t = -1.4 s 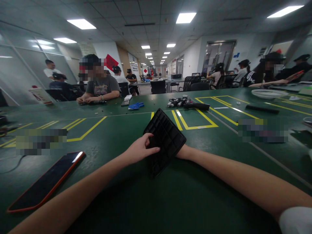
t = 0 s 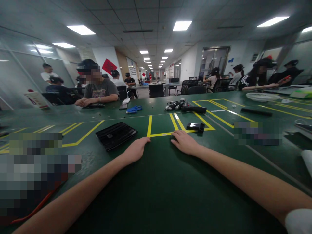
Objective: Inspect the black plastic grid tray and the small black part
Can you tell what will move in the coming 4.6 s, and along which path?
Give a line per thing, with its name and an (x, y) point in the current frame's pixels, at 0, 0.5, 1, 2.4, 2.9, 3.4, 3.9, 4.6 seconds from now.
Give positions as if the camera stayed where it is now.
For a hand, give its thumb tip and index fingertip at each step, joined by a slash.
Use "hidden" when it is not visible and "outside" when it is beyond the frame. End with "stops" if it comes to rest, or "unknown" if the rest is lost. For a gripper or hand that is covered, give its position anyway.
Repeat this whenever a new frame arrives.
black plastic grid tray: (116, 135) (116, 135) (116, 135) (115, 136) (126, 137) (154, 145) (159, 149) (159, 149)
small black plastic part: (196, 127) (196, 127) (196, 127) (192, 127) (186, 130) hidden hidden hidden
left hand: (146, 145)/(151, 142) (174, 199)/(177, 183) (174, 201)/(183, 180) (113, 136)/(110, 133) (122, 138)/(119, 137) (152, 145)/(151, 141) (149, 143)/(150, 140) (145, 145)/(146, 143)
right hand: (170, 141)/(169, 135) (151, 167)/(158, 176) (157, 153)/(161, 162) (194, 126)/(195, 124) (184, 133)/(186, 129) (163, 150)/(162, 141) (162, 153)/(156, 152) unknown

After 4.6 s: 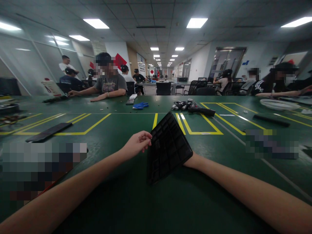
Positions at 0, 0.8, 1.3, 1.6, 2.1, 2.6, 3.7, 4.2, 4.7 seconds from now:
black plastic grid tray: (168, 148) (168, 148) (167, 148) (168, 148) (167, 147) (137, 130) (120, 130) (120, 130) (123, 130)
small black plastic part: hidden hidden hidden hidden hidden (196, 129) (204, 129) stops
left hand: (152, 141)/(152, 140) (158, 143)/(155, 148) (151, 140)/(150, 139) (158, 147)/(158, 138) (160, 150)/(158, 137) (132, 132)/(126, 129) (165, 168)/(171, 165) (150, 138)/(149, 140) (119, 124)/(114, 128)

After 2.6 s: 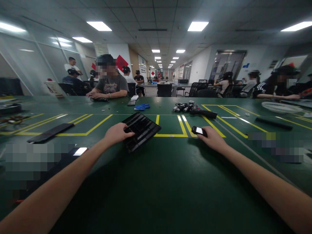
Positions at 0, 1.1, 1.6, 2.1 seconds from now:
black plastic grid tray: (140, 131) (123, 131) (123, 131) (126, 131)
small black plastic part: (199, 131) (208, 132) stops
left hand: (135, 133)/(129, 130) (169, 170)/(175, 168) (153, 140)/(152, 142) (122, 125)/(117, 129)
right hand: (198, 135)/(199, 131) (204, 132)/(206, 126) (205, 133)/(207, 130) (205, 134)/(207, 130)

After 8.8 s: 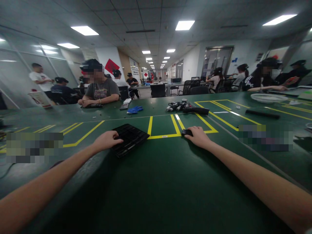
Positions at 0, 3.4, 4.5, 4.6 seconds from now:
black plastic grid tray: (129, 139) (149, 143) (104, 139) (104, 139)
left hand: (124, 141)/(117, 141) (143, 146)/(140, 141) (153, 169)/(160, 157) (158, 181)/(166, 167)
right hand: (185, 135)/(186, 130) (167, 149)/(165, 143) (180, 133)/(180, 124) (188, 132)/(190, 125)

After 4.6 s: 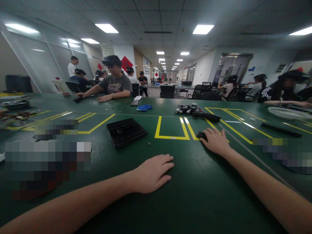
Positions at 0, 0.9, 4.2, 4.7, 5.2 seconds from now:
black plastic grid tray: (126, 132) (126, 132) (176, 155) (175, 155) (164, 143)
left hand: (170, 181)/(177, 168) (134, 131)/(135, 132) (162, 151)/(160, 153) (160, 146)/(156, 145) (154, 146)/(153, 140)

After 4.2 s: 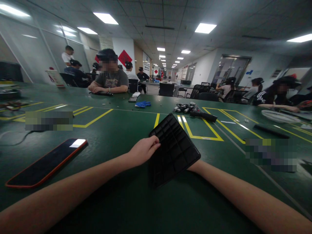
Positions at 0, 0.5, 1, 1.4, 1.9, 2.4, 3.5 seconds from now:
black plastic grid tray: (173, 150) (172, 150) (162, 139) (129, 125) (123, 125) (123, 125) (126, 124)
left hand: (160, 146)/(158, 148) (157, 142)/(154, 141) (152, 141)/(150, 135) (122, 122)/(118, 122) (153, 142)/(157, 137) (153, 142)/(152, 140) (133, 125)/(125, 127)

